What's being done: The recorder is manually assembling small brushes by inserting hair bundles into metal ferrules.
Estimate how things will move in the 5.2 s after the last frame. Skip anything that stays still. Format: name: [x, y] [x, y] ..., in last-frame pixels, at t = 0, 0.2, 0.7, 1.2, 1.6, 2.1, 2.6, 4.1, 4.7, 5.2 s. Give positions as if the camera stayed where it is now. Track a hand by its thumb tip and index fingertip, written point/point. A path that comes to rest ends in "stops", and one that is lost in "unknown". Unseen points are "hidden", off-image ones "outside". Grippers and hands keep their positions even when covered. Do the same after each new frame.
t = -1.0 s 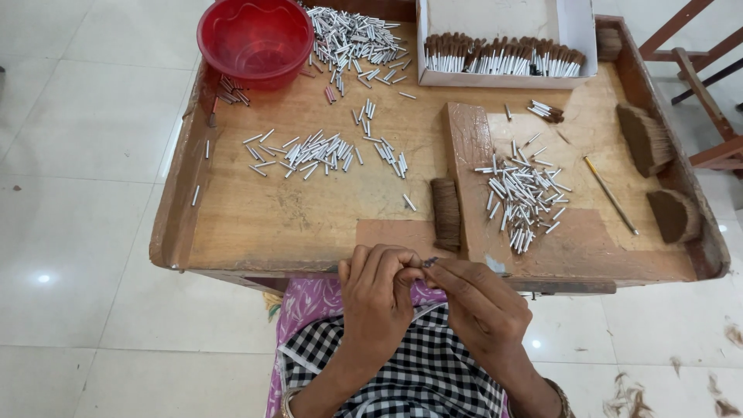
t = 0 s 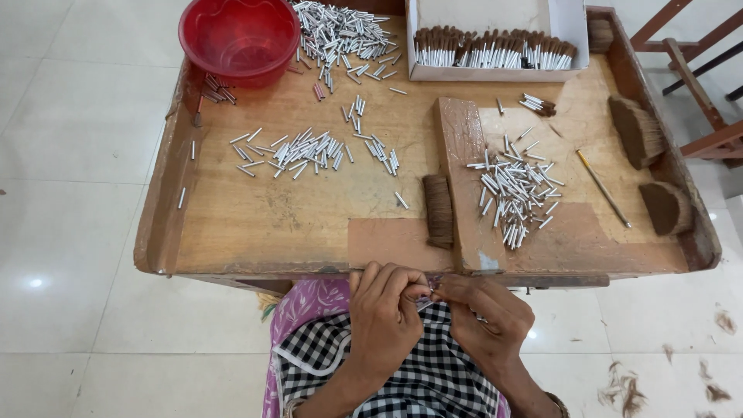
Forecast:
metal ferrule with brown bristles: [431, 291] [449, 276] hidden hidden hidden hidden hidden hidden hidden hidden
empty silver metal ferrule: [401, 200] [401, 200] [401, 200] [401, 200] [401, 200] [401, 200] [431, 231] [407, 250] [329, 221] [329, 221]
small tuft of brown hair: hidden hidden hidden [452, 248] [455, 265] [457, 271] [460, 254] [432, 250] [366, 242] [376, 237]
left hand: [415, 283]/[419, 287] [426, 275]/[424, 261] [430, 264]/[422, 218] [438, 246]/[436, 228] [451, 263]/[448, 255] [453, 277]/[450, 271] [410, 234]/[417, 226] [390, 252]/[389, 245] [362, 277]/[348, 237] [383, 294]/[352, 241]
right hand: [454, 285]/[447, 283] [477, 277]/[466, 272] [446, 246]/[451, 237] [457, 261]/[464, 252] [469, 274]/[475, 243] [472, 277]/[467, 263] [481, 261]/[470, 254] [454, 266]/[440, 249] [390, 245]/[373, 227] [395, 266]/[396, 219]

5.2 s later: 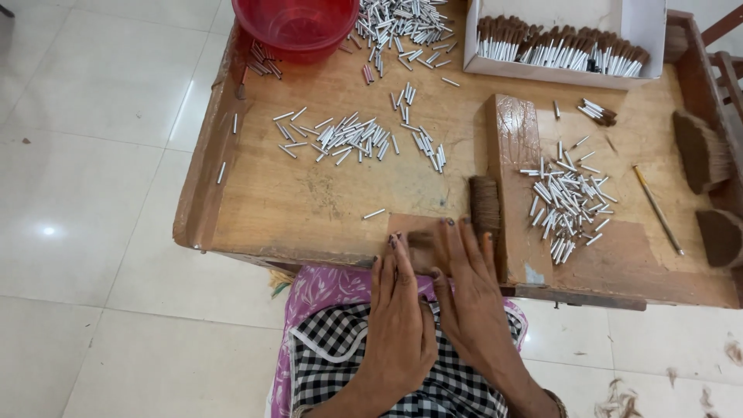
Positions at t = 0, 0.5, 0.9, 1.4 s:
small tuft of brown hair: [420, 239] [418, 243] [446, 278] [460, 287]
left hand: [421, 300]/[396, 241] [396, 268]/[387, 221] [441, 274]/[439, 274] [456, 296]/[449, 289]
right hand: [436, 272]/[445, 223] [439, 237]/[434, 232] [454, 281]/[459, 247] [486, 283]/[479, 284]

